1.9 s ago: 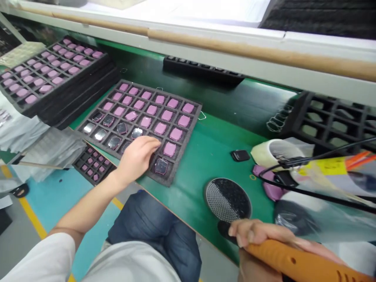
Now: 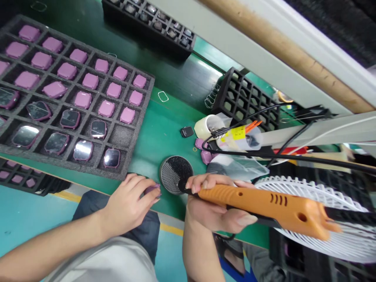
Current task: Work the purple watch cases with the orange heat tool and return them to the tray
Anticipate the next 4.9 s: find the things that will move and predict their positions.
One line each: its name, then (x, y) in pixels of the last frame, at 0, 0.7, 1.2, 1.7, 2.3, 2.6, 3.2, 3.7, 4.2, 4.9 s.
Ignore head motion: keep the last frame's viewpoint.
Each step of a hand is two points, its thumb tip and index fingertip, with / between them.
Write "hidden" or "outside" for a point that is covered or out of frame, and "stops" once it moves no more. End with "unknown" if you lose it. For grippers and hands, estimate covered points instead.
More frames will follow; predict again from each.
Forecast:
orange electric hand tool: (261, 204) (251, 229) (238, 226) (241, 223) (260, 205) (259, 204) (257, 233) (251, 229) (237, 230) (268, 204)
right hand: (257, 221)/(236, 183) (266, 262)/(226, 198) (242, 262)/(215, 200) (250, 255)/(215, 196) (262, 220)/(237, 183) (258, 218)/(234, 182) (291, 275)/(226, 202) (281, 265)/(223, 200) (237, 259)/(208, 200) (263, 216)/(257, 182)

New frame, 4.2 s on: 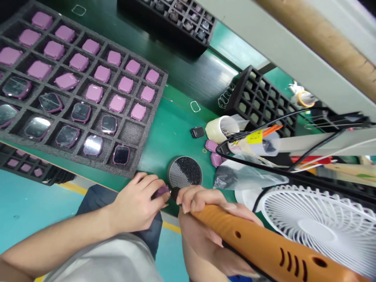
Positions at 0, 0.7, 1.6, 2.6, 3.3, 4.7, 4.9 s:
orange electric hand tool: (261, 245) (295, 219) (302, 247) (259, 234) (292, 220) (268, 231) (263, 230)
left hand: (164, 203)/(168, 195) (161, 200)/(167, 193) (161, 197)/(169, 193) (159, 197)/(169, 192) (160, 198)/(170, 190) (165, 199)/(168, 192) (165, 199)/(168, 193)
right hand: (261, 276)/(227, 208) (290, 231)/(282, 193) outside/(285, 210) (275, 274)/(238, 204) (300, 241)/(265, 190) outside/(237, 199) (286, 268)/(232, 198)

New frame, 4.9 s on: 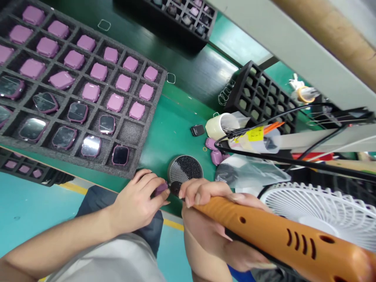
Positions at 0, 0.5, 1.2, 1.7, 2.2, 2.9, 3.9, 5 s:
orange electric hand tool: (269, 233) (259, 229) (283, 235) (317, 229) (291, 211) (291, 218) (292, 245) (281, 232)
purple watch case: (160, 189) (159, 187) hidden hidden hidden (128, 132) stops
purple watch case: (137, 110) (137, 110) (137, 110) (151, 125) (164, 140) (162, 187) stops
left hand: (166, 199)/(168, 192) (167, 197)/(168, 191) (125, 138)/(147, 132) (142, 114)/(140, 101) (152, 142)/(168, 129) (161, 193)/(167, 189) (166, 198)/(168, 194) (164, 198)/(169, 195)
right hand: (293, 272)/(235, 200) (269, 263)/(225, 196) (318, 279)/(260, 205) (296, 236)/(300, 197) (292, 222)/(277, 189) (299, 234)/(278, 192) outside/(278, 212) outside/(268, 203)

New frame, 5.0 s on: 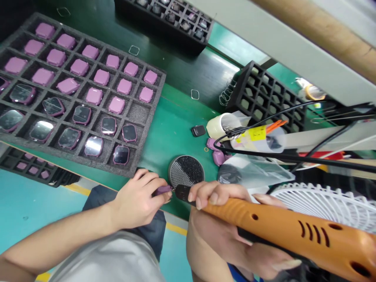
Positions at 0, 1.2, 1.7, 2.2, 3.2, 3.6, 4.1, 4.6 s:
orange electric hand tool: (276, 227) (258, 240) (281, 237) (309, 217) (288, 226) (313, 259) (275, 243) (264, 245)
left hand: (165, 198)/(170, 195) (166, 198)/(171, 194) (166, 197)/(171, 192) (173, 194)/(179, 194) (154, 200)/(168, 194) (164, 203)/(168, 196) stops
right hand: (317, 276)/(264, 198) (285, 279)/(251, 206) outside/(267, 209) (304, 227)/(287, 188) (297, 252)/(269, 197) outside/(296, 219) outside/(256, 209) outside/(245, 213)

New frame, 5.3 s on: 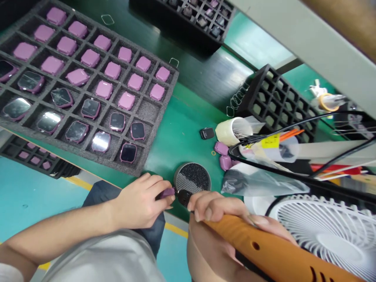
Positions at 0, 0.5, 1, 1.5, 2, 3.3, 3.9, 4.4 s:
orange electric hand tool: (267, 252) (272, 258) (313, 248) (301, 239) (302, 263) (294, 259) (299, 236) (298, 234)
left hand: (169, 204)/(173, 198) (168, 204)/(173, 198) (164, 203)/(171, 198) (160, 198)/(171, 196) (163, 199)/(173, 197) (164, 198)/(173, 196) (165, 202)/(172, 193) (166, 202)/(172, 195)
right hand: outside/(260, 220) outside/(247, 218) outside/(286, 213) (328, 281)/(275, 209) outside/(269, 222) outside/(259, 216) (317, 268)/(268, 203) (313, 264)/(267, 201)

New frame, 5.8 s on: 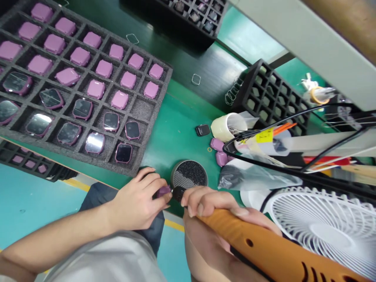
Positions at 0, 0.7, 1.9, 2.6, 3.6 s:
orange electric hand tool: (266, 249) hidden (290, 226) (287, 228) (286, 246)
purple watch case: (163, 191) hidden (142, 110) stops
purple watch case: (120, 99) (120, 99) (163, 168) (160, 185) (161, 190)
left hand: (166, 203)/(170, 196) (149, 161)/(173, 154) (155, 165)/(169, 158) (160, 193)/(169, 189) (163, 197)/(170, 194)

